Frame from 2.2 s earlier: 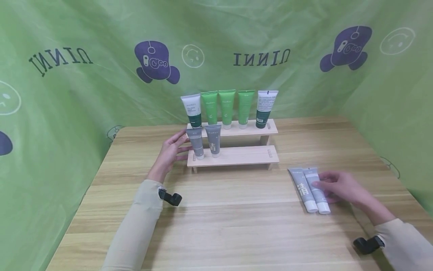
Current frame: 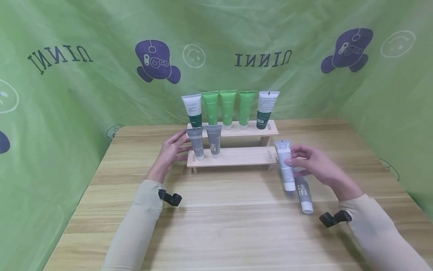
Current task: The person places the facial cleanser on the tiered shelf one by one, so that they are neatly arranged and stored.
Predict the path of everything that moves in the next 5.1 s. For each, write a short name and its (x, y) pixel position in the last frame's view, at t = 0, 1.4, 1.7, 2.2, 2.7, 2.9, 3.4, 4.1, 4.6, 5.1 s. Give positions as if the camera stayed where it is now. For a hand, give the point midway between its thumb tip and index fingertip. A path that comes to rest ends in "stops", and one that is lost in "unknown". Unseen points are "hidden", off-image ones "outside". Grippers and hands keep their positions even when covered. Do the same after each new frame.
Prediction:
gray cleanser tube with white cap: (286, 166) (238, 141) (234, 141) stops
right hand: (289, 158) (241, 137) (237, 137) (235, 137) (236, 136) (237, 135) (255, 137) (304, 164) (317, 177) (311, 184)

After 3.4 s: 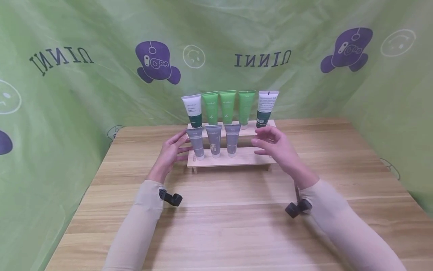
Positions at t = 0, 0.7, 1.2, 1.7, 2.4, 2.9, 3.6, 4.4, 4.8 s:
gray cleanser tube with white cap: (302, 178) (302, 178) (302, 178) (302, 178) (304, 191) (304, 187) (294, 169) (271, 141) (264, 137)
right hand: (255, 137) (305, 164) (317, 176) (311, 183) (305, 185) (306, 185) (300, 170) (275, 142) (266, 136)

